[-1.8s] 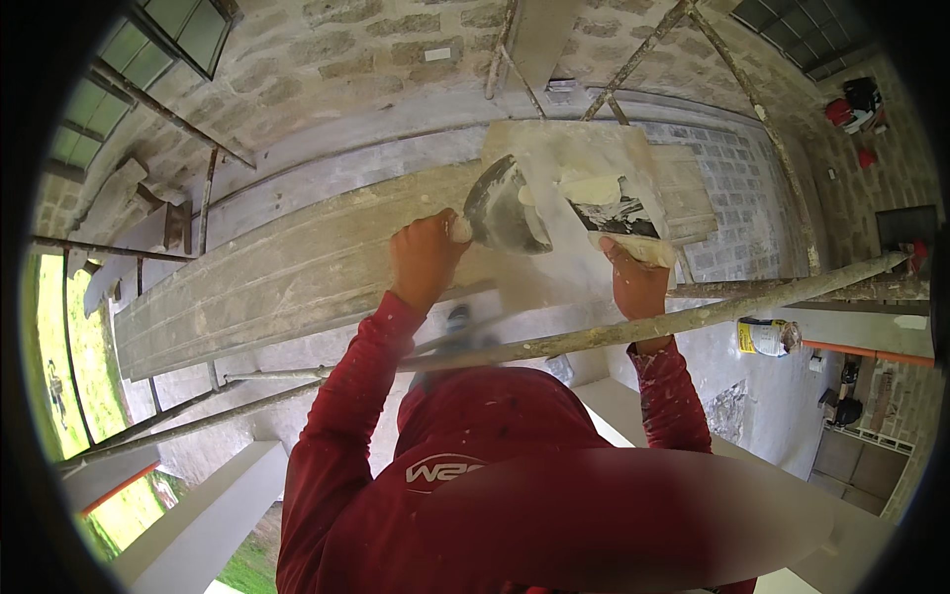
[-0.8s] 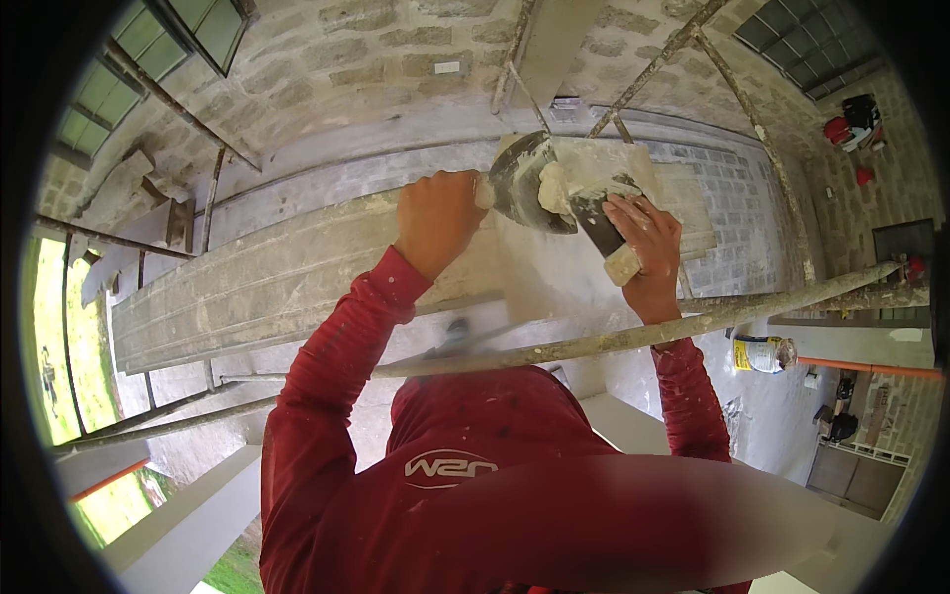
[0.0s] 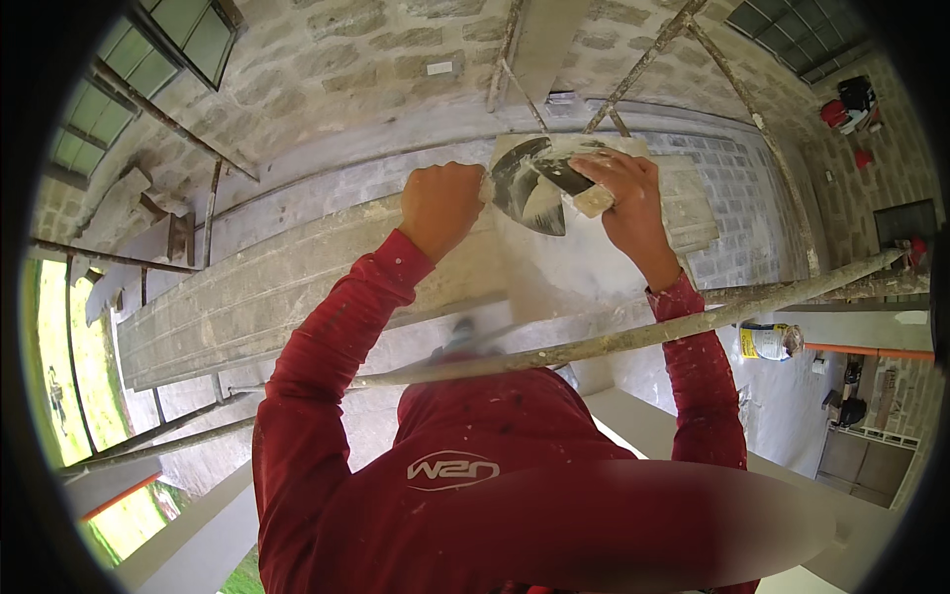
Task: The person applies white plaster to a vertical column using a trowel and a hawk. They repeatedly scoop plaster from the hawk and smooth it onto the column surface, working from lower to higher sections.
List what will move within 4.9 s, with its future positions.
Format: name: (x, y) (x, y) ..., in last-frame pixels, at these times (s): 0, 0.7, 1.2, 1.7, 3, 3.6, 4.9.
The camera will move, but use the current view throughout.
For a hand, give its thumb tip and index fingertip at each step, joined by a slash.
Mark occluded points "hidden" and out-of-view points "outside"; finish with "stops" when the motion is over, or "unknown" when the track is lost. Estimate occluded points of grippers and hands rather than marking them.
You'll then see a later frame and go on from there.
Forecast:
wide metal putty knife: (521, 186) (532, 169) (517, 161) (516, 156) (539, 169) (517, 138) (565, 398)
rectangular scraper with wooden grip: (576, 177) (605, 206) (601, 211) (580, 209) (626, 172) (604, 213) (700, 423)
left hand: (471, 196)/(466, 188) (487, 194)/(478, 172) (467, 177)/(465, 174) (472, 176)/(467, 168) (491, 176)/(485, 165) (471, 162)/(463, 151) (520, 417)/(514, 388)
right hand: (604, 200)/(575, 171) (609, 218)/(597, 179) (614, 229)/(589, 199) (608, 211)/(582, 184) (633, 194)/(620, 154) (617, 231)/(599, 199) (668, 444)/(692, 427)

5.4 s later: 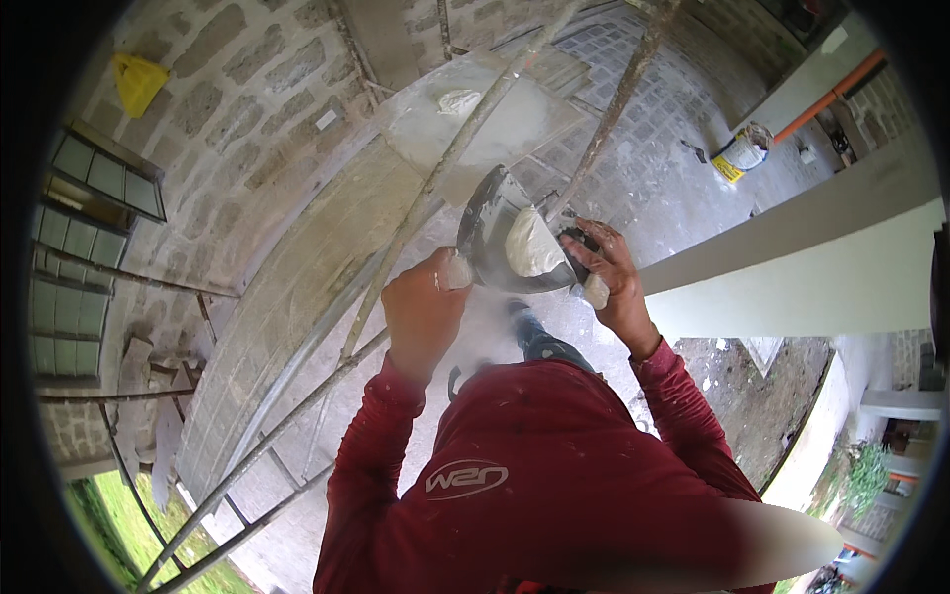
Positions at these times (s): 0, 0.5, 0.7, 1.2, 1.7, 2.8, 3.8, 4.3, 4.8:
wide metal putty knife: (505, 241) (562, 355) (603, 360) (716, 400) (721, 386) (831, 355) (899, 322) (776, 343) (680, 351)
rectangular scraper with wooden grip: (579, 260) (626, 399) (647, 395) (686, 476) (674, 445) (729, 389) (917, 378) hidden hidden
left hand: (468, 286)/(452, 257) (537, 379)/(526, 363) (580, 382)/(572, 369) (701, 401)/(701, 388) (705, 400)/(706, 371) (829, 366)/(839, 349) (894, 356)/(907, 332) (763, 382)/(756, 367) (676, 385)/(664, 377)
right hand: (585, 280)/(568, 241) (623, 397)/(621, 391) (642, 402)/(640, 395) (687, 475)/(682, 474) (676, 450)/(675, 447) (732, 391)/(729, 382) (906, 388)/(917, 380) unknown

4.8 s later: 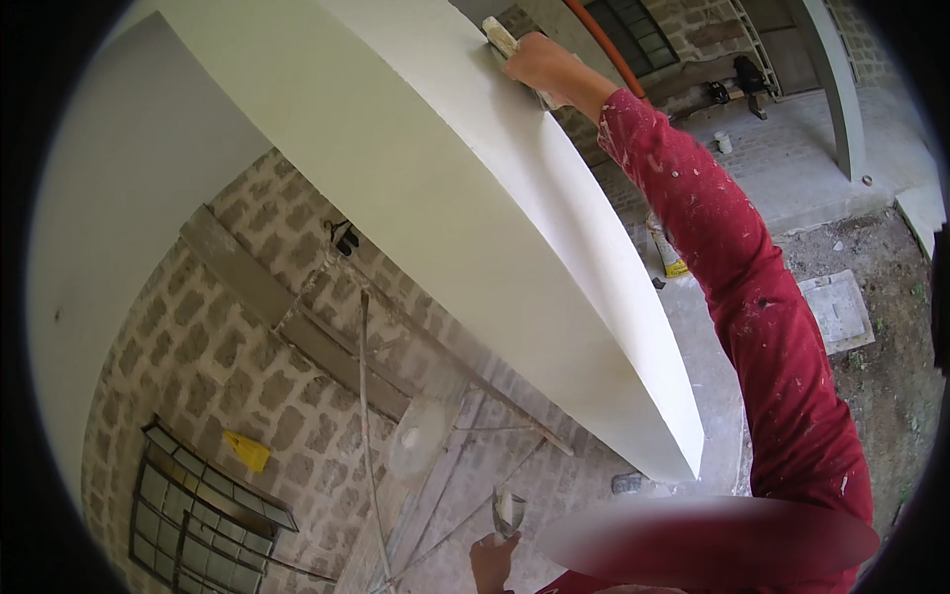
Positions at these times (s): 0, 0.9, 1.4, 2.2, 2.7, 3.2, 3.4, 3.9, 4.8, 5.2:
wide metal putty knife: (506, 514) (521, 502) (524, 468) (519, 484) (534, 478) (526, 498) (525, 470) (536, 504) (516, 338) (500, 303)
rectangular scraper with wooden grip: (508, 56) (513, 59) (530, 48) (450, 71) (518, 47) (435, 60) (507, 40) (506, 43) (598, 358) (653, 259)
left hand: (514, 536)/(513, 534) (531, 526)/(518, 535) (529, 493)/(514, 501) (529, 508)/(514, 512) (543, 501)/(529, 510) (532, 524)/(529, 524) (535, 495)/(520, 503) (552, 527)/(537, 534) (505, 394)/(484, 386) (451, 369)/(428, 337)
right hand: (500, 72)/(518, 69) (503, 68)/(514, 66) (515, 50)/(530, 55) (484, 100)/(509, 101) (511, 50)/(522, 48) (459, 84)/(478, 80) (499, 52)/(519, 58) (493, 46)/(505, 44) (631, 365)/(585, 370) (667, 286)/(642, 238)

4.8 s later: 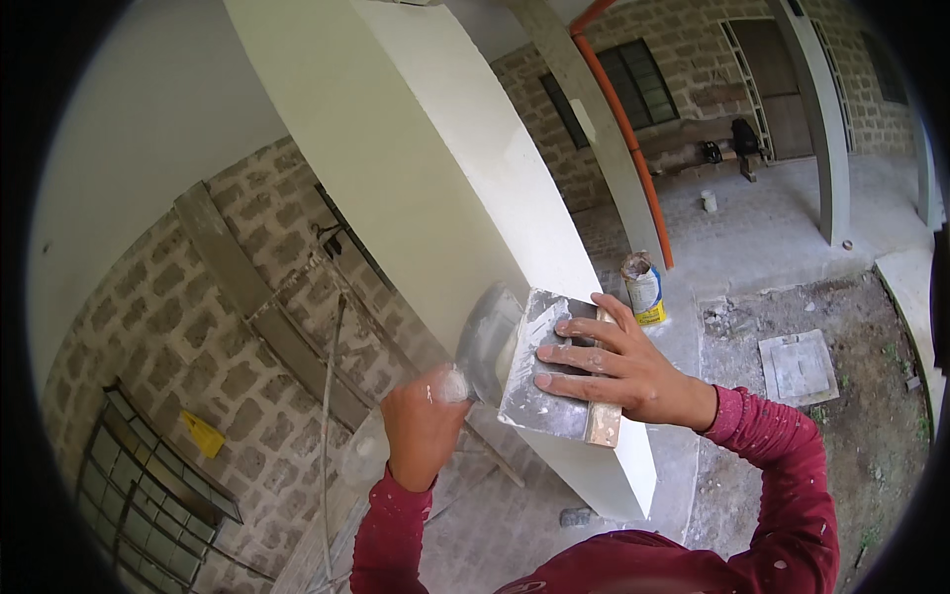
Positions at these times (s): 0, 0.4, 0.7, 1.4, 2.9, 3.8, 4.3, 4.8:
wide metal putty knife: (485, 347) (476, 312) (472, 303) (491, 418) (444, 512) (444, 506) (442, 483) (451, 506)
rectangular scraper with wooden grip: (557, 368) (612, 287) (551, 321) (520, 68) (496, 57) (495, 48) (398, 84) (510, 74)
left hand: (470, 397)/(452, 387) (426, 364)/(410, 333) (428, 354)/(413, 330) (474, 449)/(458, 441) (449, 533)/(448, 534) (456, 524)/(443, 530) (451, 510)/(433, 514) (463, 531)/(448, 535)
right hand: (585, 379)/(544, 374) (623, 312)/(603, 267) (582, 332)/(546, 311) (517, 72)/(527, 73) (482, 56)/(494, 58) (488, 53)/(493, 49) (435, 114)/(449, 100) (503, 77)/(516, 81)

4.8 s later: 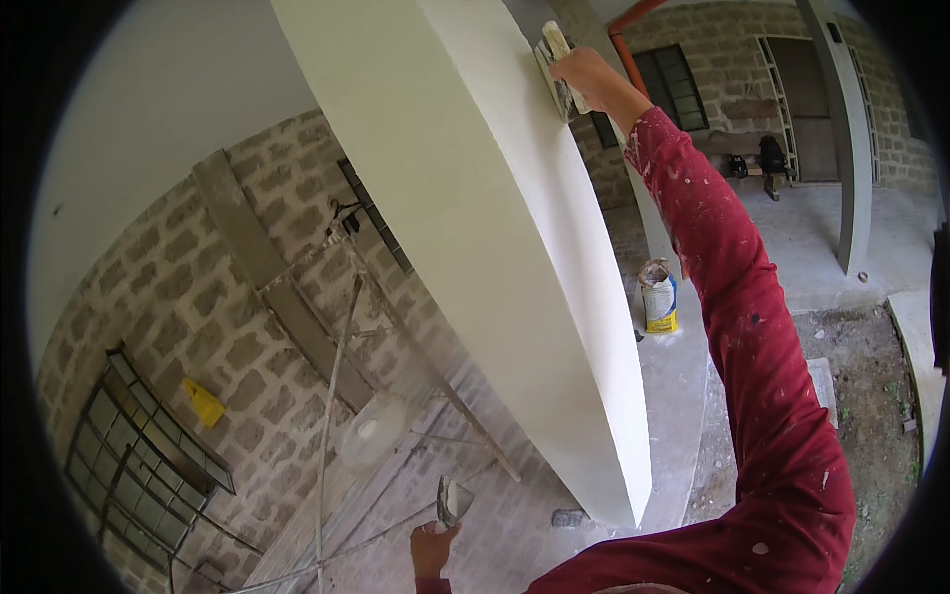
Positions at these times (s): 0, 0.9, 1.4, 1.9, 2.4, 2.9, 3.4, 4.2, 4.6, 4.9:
wide metal putty knife: (451, 502) (475, 409) (495, 346) (456, 310) (503, 405) (437, 498) (457, 462) (444, 501) (463, 468) (463, 485)
rectangular scraper with wooden grip: (557, 71) (555, 425) (630, 314) (589, 352) (545, 31) (533, 27) (550, 24) (512, 18) (499, 26) (551, 29)
left hand: (461, 528)/(445, 530) (480, 451)/(465, 434) (442, 389)/(430, 368) (406, 356)/(392, 342) (475, 440)/(460, 427) (441, 520)/(431, 519) (455, 492)/(434, 484) (444, 523)/(439, 524) (464, 499)/(442, 493) (465, 510)/(449, 510)
right hand: (549, 73)/(561, 79) (586, 439)/(539, 431) (640, 336)/(628, 291) (603, 343)/(569, 323) (542, 37)/(552, 37) (521, 31)/(530, 32) (536, 28)/(546, 29) (494, 14)/(509, 17) (488, 25)/(502, 22) (541, 33)/(551, 36)

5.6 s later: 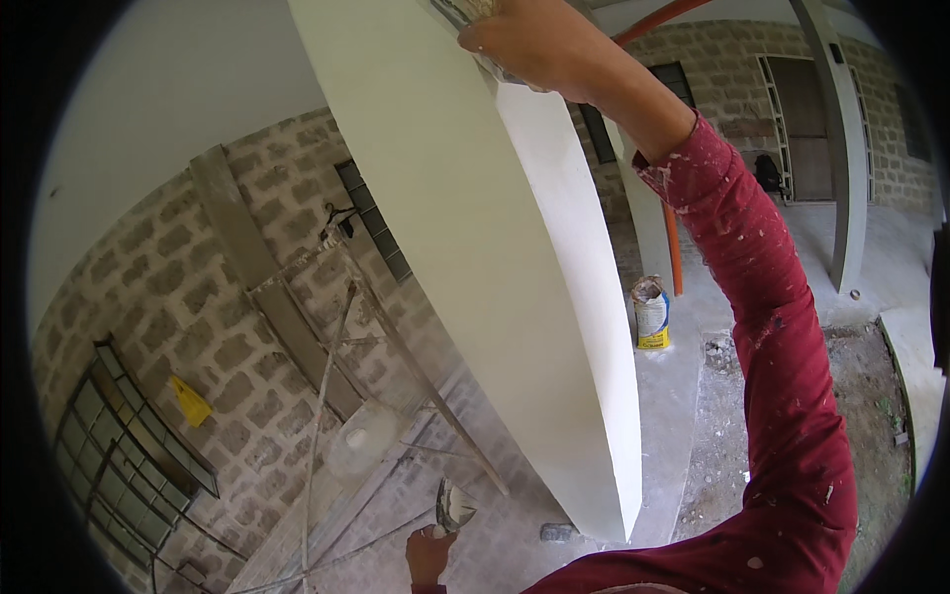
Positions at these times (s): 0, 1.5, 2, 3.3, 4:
wide metal putty knife: (451, 508) (504, 422) (517, 424) (510, 453) (470, 488)
rectangular scraper with wooden grip: (469, 27) (568, 444) (645, 394) (596, 101) (540, 149)
left hand: (457, 537)/(433, 532) (488, 463)/(475, 452) (472, 455)/(459, 435) (489, 484)/(474, 471) (471, 518)/(455, 512)
right hand: (498, 35)/(514, 39) (592, 460)/(555, 445) (646, 420)/(645, 381) (593, 110)/(601, 109) (568, 180)/(574, 170)

